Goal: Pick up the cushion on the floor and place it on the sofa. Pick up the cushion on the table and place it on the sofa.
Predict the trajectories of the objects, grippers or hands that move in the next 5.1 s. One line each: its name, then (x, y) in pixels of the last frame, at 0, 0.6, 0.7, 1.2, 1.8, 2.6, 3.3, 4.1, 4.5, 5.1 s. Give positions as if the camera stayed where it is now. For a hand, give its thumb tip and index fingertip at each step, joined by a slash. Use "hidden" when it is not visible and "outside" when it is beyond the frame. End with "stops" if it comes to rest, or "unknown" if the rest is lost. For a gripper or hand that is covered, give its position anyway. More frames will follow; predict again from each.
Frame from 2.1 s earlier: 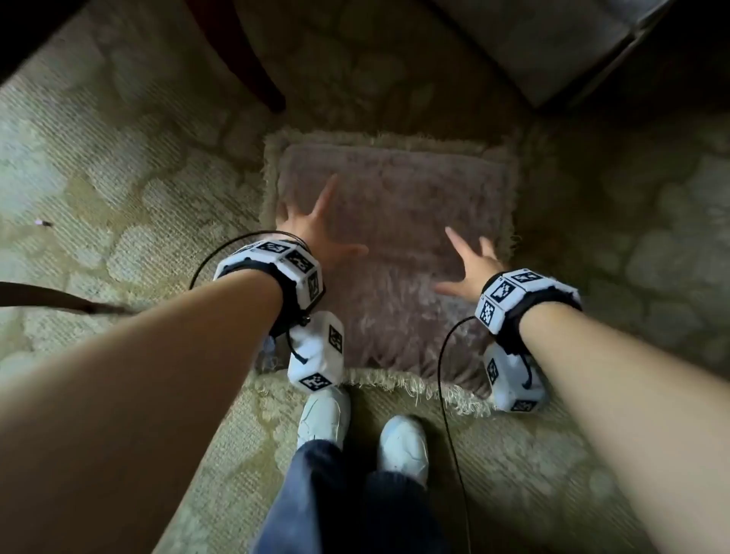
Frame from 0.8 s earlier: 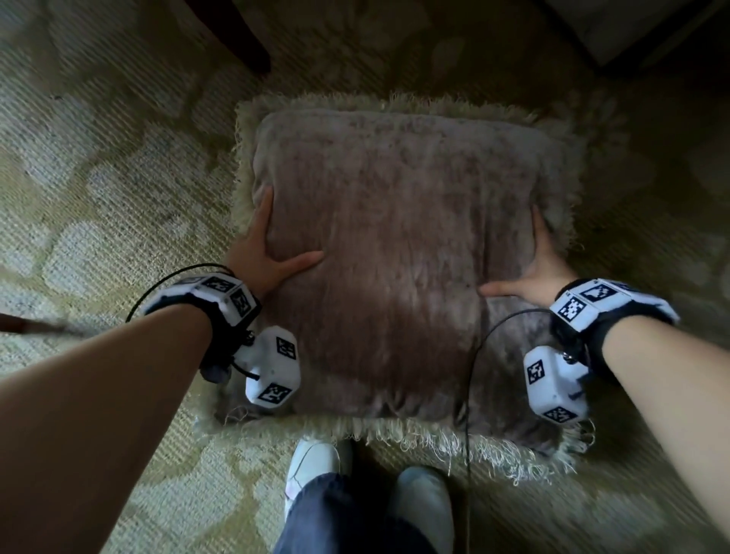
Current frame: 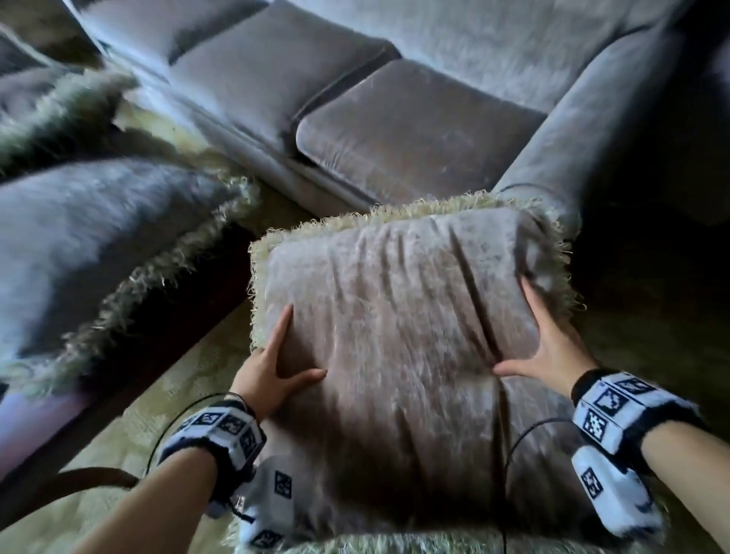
fringed taupe velvet cushion: (413, 371) (437, 75) (441, 49) (467, 10) (518, 42) (515, 67) (464, 56) stops
fringed taupe velvet cushion: (86, 251) (86, 251) (86, 251) (86, 251) (86, 251) (86, 251) (86, 251) (86, 251) (86, 251) (85, 233)
left hand: (324, 370)/(287, 303) outside outside outside outside outside outside (25, 221)/(16, 225) (9, 227)/outside (8, 249)/outside
right hand: (489, 371)/(520, 273) outside outside outside outside (555, 5)/outside outside (70, 146)/(64, 142) (115, 194)/(116, 171) (132, 203)/(148, 168)

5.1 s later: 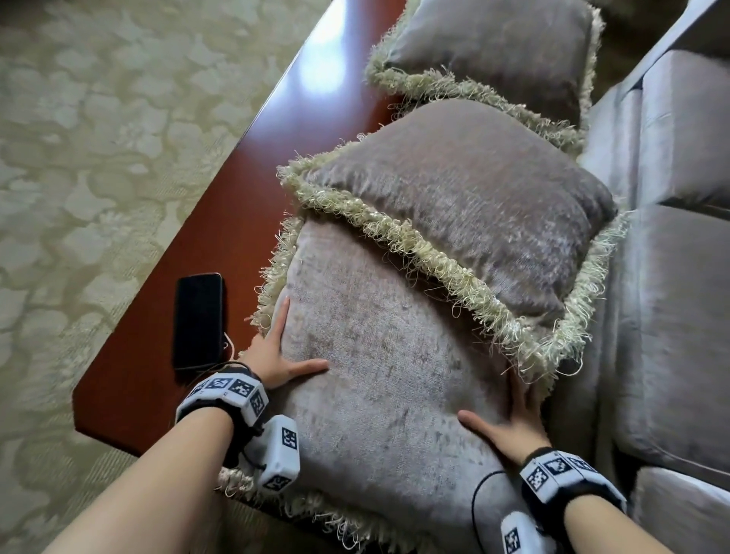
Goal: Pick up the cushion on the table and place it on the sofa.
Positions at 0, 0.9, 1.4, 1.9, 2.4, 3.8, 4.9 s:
fringed taupe velvet cushion: (388, 383) (262, 479) (271, 527) outside outside outside outside
left hand: (331, 361)/(288, 291) (132, 525)/(115, 355) (43, 542)/outside outside outside outside outside/(721, 54)
right hand: (451, 417)/(509, 364) (346, 520)/(399, 396) (412, 439)/(471, 268) outside outside outside outside

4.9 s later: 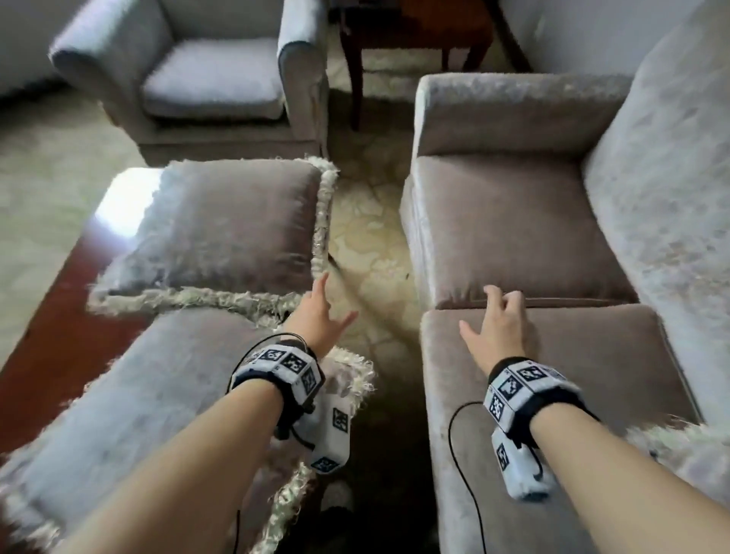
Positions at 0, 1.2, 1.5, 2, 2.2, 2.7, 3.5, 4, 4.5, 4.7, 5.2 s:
fringed taupe velvet cushion: (154, 417) (122, 448) (117, 456) (52, 500) (36, 486) (166, 297) outside outside outside outside (710, 92)
left hand: (360, 307)/(326, 268) (132, 479)/(63, 502) (130, 498)/(51, 519) (74, 546)/outside (48, 546)/outside (161, 350)/(77, 295) (610, 184)/(638, 95) (698, 223)/outside (720, 294)/outside (709, 288)/(717, 230) (574, 206)/(575, 191)
right hand: (461, 324)/(485, 299) (214, 390)/(217, 328) (221, 390)/(227, 320) (200, 421)/(174, 347) (200, 416)/(165, 344) (318, 295)/(309, 202) outside outside outside outside (657, 283)/(655, 252)

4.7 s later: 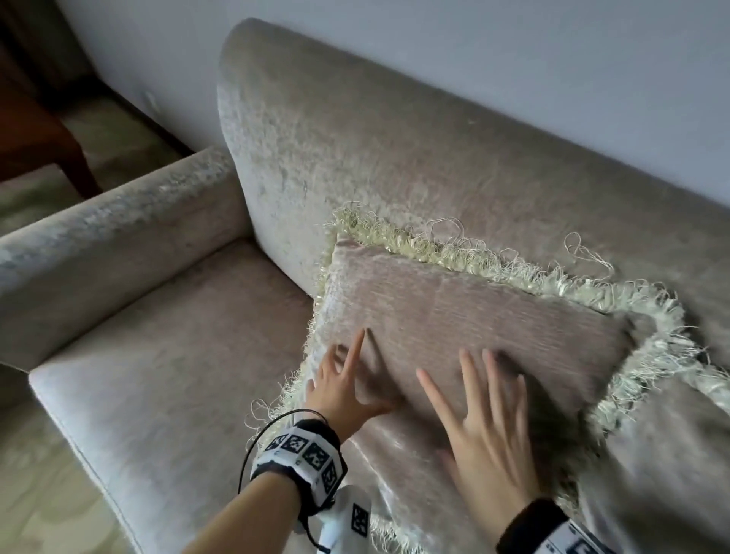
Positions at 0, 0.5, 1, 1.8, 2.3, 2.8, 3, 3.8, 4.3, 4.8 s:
fringed taupe velvet cushion: (462, 383) (275, 276) stops
fringed taupe velvet cushion: outside outside outside outside outside outside outside (127, 277) (219, 254) (234, 291)
left hand: (398, 406)/(361, 327) (185, 436)/(178, 402) outside outside outside unknown
right hand: (462, 459)/(436, 372) (349, 460)/(323, 413) outside outside outside outside outside (57, 253)/(95, 151) (188, 241)/(249, 184) (213, 307)/(260, 263)

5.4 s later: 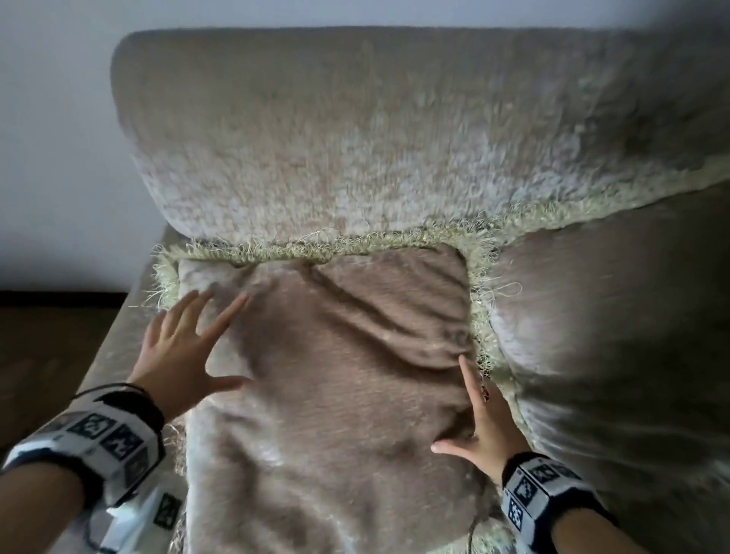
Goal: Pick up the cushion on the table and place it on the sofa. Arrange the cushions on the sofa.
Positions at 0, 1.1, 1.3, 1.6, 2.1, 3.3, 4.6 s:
fringed taupe velvet cushion: (622, 331) (622, 331) (622, 331) (622, 331) (622, 331) (727, 309) outside
fringed taupe velvet cushion: (336, 400) (333, 357) (276, 291) (243, 306) (252, 317) (563, 230) (563, 230)
left hand: (263, 387)/(251, 296) (283, 350)/(263, 261) (211, 317)/(153, 232) (223, 363)/(147, 267) (234, 366)/(181, 270) (690, 306)/(723, 190) (673, 299)/(647, 149)
right hand: (425, 449)/(463, 353) (415, 405)/(439, 305) (397, 321)/(396, 200) (363, 323)/(360, 206) (362, 323)/(364, 223) outside outside

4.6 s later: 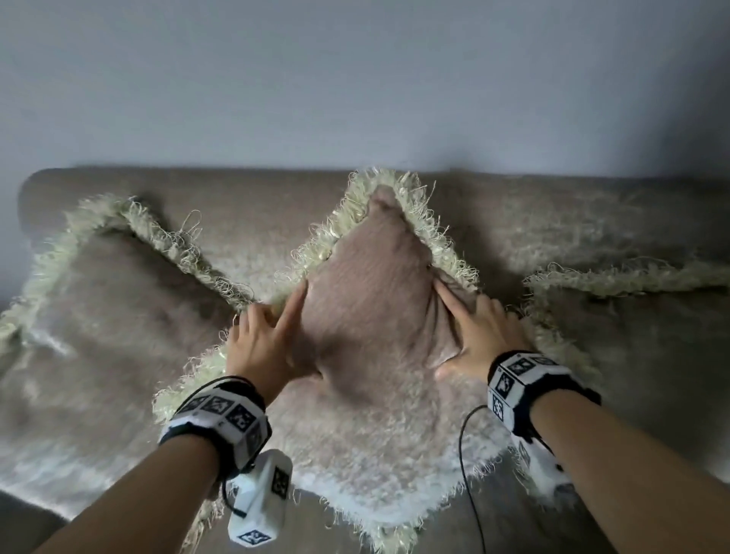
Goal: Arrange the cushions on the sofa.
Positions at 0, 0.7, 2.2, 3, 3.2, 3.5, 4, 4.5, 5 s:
fringed taupe velvet cushion: (644, 366) (644, 366) (711, 370) (727, 389) outside outside (702, 372) (690, 370) outside
fringed taupe velvet cushion: (376, 360) (364, 363) (526, 347) stops
left hand: (329, 382)/(303, 284) (319, 374)/(315, 331) (727, 369)/(725, 298) outside/(729, 320) outside outside/(705, 277) (666, 381)/(643, 299) (650, 387)/(645, 308) outside
right hand: (433, 373)/(441, 279) (417, 371)/(422, 311) outside outside outside outside (724, 380)/outside (715, 378)/(728, 306) outside

